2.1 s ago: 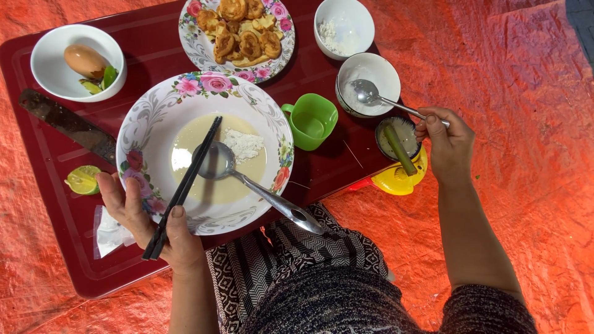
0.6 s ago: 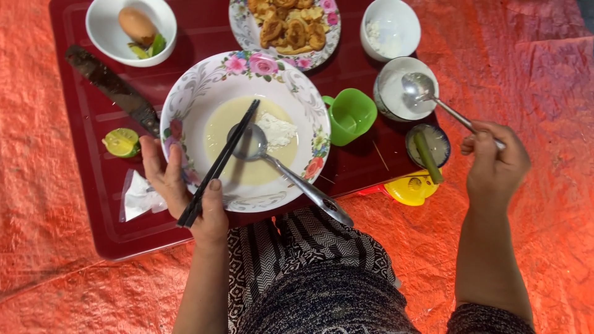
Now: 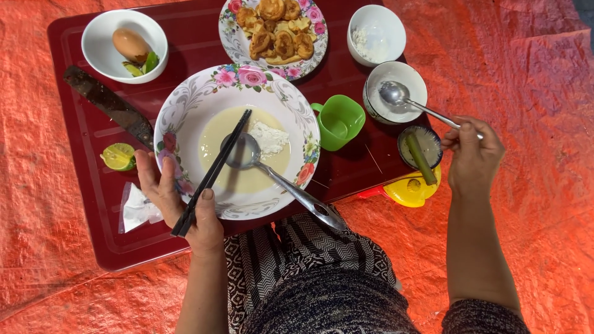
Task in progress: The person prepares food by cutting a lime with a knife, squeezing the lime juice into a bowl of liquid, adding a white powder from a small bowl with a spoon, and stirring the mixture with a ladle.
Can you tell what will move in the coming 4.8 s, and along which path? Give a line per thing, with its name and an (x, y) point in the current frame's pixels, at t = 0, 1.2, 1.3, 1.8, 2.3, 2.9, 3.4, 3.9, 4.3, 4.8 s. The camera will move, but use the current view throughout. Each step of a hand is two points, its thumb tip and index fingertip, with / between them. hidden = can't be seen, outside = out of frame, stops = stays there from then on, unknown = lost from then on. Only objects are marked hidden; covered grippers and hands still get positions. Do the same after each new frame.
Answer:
small metal spoon: (430, 111) (409, 116) (409, 115) (414, 109) stops
metal ladle: (279, 179) (279, 179) (279, 179) (279, 179) (268, 173) (291, 151) (290, 166) (303, 156) (270, 130) (261, 159)
pair of black chopsticks: (213, 172) (205, 179) (206, 180) (209, 176) (183, 201) (188, 195) (181, 203) (172, 205) stops
left hand: (206, 190)/(166, 161) (202, 195)/(161, 168) (206, 199)/(152, 168) (206, 194)/(176, 168) (189, 214)/(176, 187) (199, 206)/(184, 180) (190, 218)/(183, 193) (183, 224)/(169, 201) (183, 215)/(166, 196) (178, 221)/(172, 202)
right hand: (464, 123)/(454, 119) (435, 141)/(441, 120) (442, 144)/(450, 123) (346, 219)/(345, 171) (293, 210)/(280, 186) (341, 169)/(322, 158) (325, 184)/(311, 175) (336, 171)/(324, 165) (293, 145)/(287, 141) (291, 170)/(280, 166)

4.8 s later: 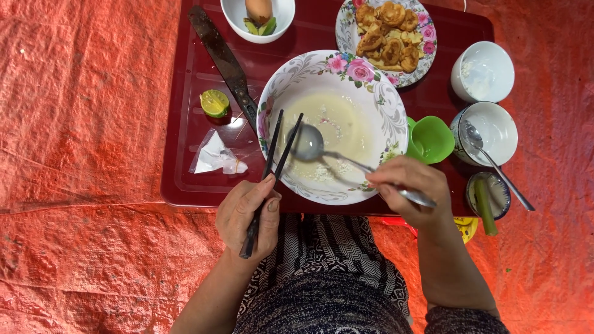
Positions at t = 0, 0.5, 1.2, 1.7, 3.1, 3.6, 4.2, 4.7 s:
metal ladle: (357, 165) (365, 179) (379, 183) (393, 180) (365, 189) (393, 165) (392, 141) (363, 147)
left hand: (272, 198)/(274, 178) (275, 200)/(269, 176) (271, 201)/(272, 179) (268, 205)/(266, 184) (259, 216)/(270, 192) (254, 219)/(265, 191) (252, 227)/(263, 194) (248, 235)/(258, 204)
right hand: (381, 186)/(370, 178) (386, 199)/(376, 191) (401, 204)/(391, 196) (422, 199)/(409, 193) (389, 214)/(379, 206) (414, 183)/(403, 177) (407, 156)/(398, 152) (369, 167)/(358, 164)

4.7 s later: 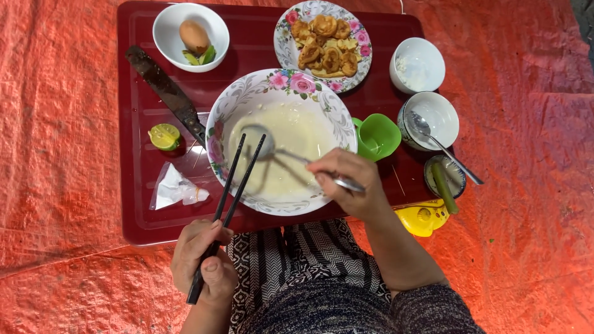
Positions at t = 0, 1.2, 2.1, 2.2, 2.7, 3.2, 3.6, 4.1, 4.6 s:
metal ladle: (300, 159) (325, 183) (321, 182) (322, 169) (304, 147) (292, 177) (339, 174) (330, 150) (329, 157)
pair of black chopsticks: (225, 215) (227, 208) (227, 211) (228, 213) (222, 215) (215, 213) (214, 212) (230, 209) (242, 207)
left hand: (210, 263)/(218, 229) (215, 251)/(229, 219) (215, 256)/(227, 223) (213, 260)/(225, 228) (191, 269)/(205, 235) (166, 271)/(189, 239) (165, 268)/(190, 237) (213, 257)/(224, 226) (246, 244)/(252, 215)
right hand: (320, 173)/(310, 172) (341, 196)/(332, 191) (343, 200)/(331, 193) (340, 191)/(327, 184) (316, 172)/(306, 167) (324, 200)/(309, 188) (377, 196)/(353, 191) (346, 169)/(335, 162) (351, 179)/(336, 177)

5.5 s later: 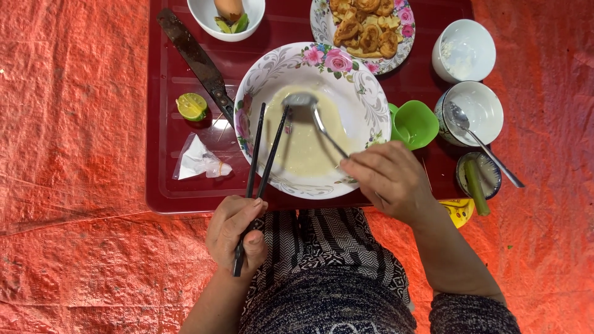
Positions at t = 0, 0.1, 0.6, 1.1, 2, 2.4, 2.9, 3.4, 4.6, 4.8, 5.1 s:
metal ladle: (334, 144) (347, 141) (346, 151) (337, 163) (339, 138) (347, 165) (375, 140) (354, 131) (373, 181) (328, 173) (337, 132)
left hand: (256, 236)/(263, 204) (255, 234)/(263, 202) (255, 235)/(264, 203) (243, 234)/(251, 202) (239, 229)/(249, 200) (239, 229)/(248, 200) (239, 228)/(248, 200) (237, 230)/(248, 202) stops
right hand: (356, 173)/(344, 167) (360, 169)/(350, 158) (371, 180)/(357, 172) (360, 183)/(354, 169) (347, 152)/(349, 145) (359, 172)/(356, 165) (386, 142)/(386, 142) (368, 140)/(369, 139) (397, 188)/(391, 184) (348, 185)/(341, 178) (346, 143)/(351, 139)

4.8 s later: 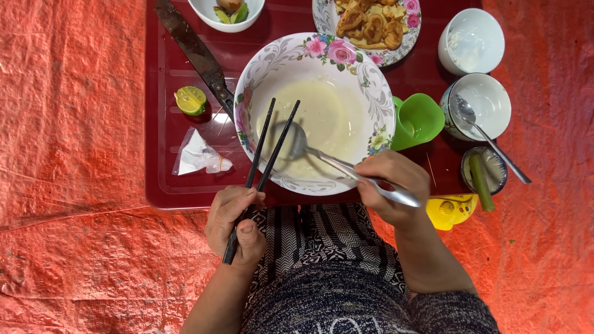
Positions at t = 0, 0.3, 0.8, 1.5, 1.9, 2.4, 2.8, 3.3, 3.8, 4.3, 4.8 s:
metal ladle: (338, 164) (346, 122) (384, 120) (383, 107) (384, 106) (396, 111) (377, 128) (371, 145) (394, 156) (375, 160) (359, 163)
pair of black chopsticks: (257, 179) (257, 179) (256, 180) (257, 182) (259, 179) (259, 180) (256, 181) (256, 170) (257, 164) stops
left hand: (246, 222)/(257, 194) (245, 223)/(256, 195) (244, 224)/(256, 195) (245, 225)/(256, 196) (246, 222)/(259, 195) (246, 224)/(257, 196) (245, 225)/(258, 197) (255, 197)/(255, 175) (259, 186)/(252, 166) (256, 185)/(253, 166) (255, 181)/(252, 163)
right hand: (357, 176)/(351, 169) (356, 133)/(361, 130) (404, 121)/(401, 124) (403, 102)/(398, 110) (406, 98)/(402, 105) (419, 108)/(411, 113) (389, 124)/(391, 130) (396, 145)/(391, 143) (420, 160)/(417, 152) (403, 166)/(397, 158) (371, 176)/(374, 166)

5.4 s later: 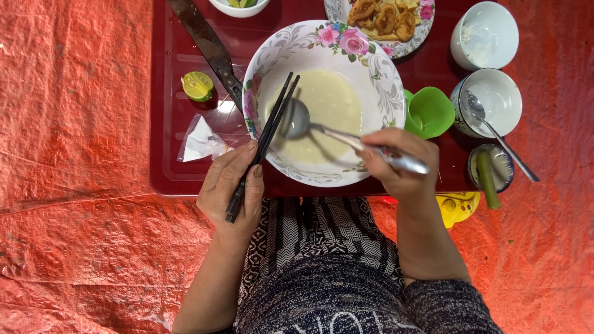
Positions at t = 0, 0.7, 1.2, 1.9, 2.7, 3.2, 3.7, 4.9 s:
metal ladle: (348, 139) (401, 162) (403, 137) (396, 149) (394, 128) (386, 134) (358, 101) (393, 162)
pair of black chopsticks: (263, 147) (263, 146) (263, 147) (265, 148) (264, 149) (267, 149) (267, 149) (263, 159)
right hand: (362, 150)/(362, 143) (433, 163)/(426, 159) (423, 153)/(423, 146) (416, 165)/(412, 159) (412, 138)/(410, 136) (404, 132)/(400, 134) (380, 101)/(375, 105) (425, 162)/(411, 165)

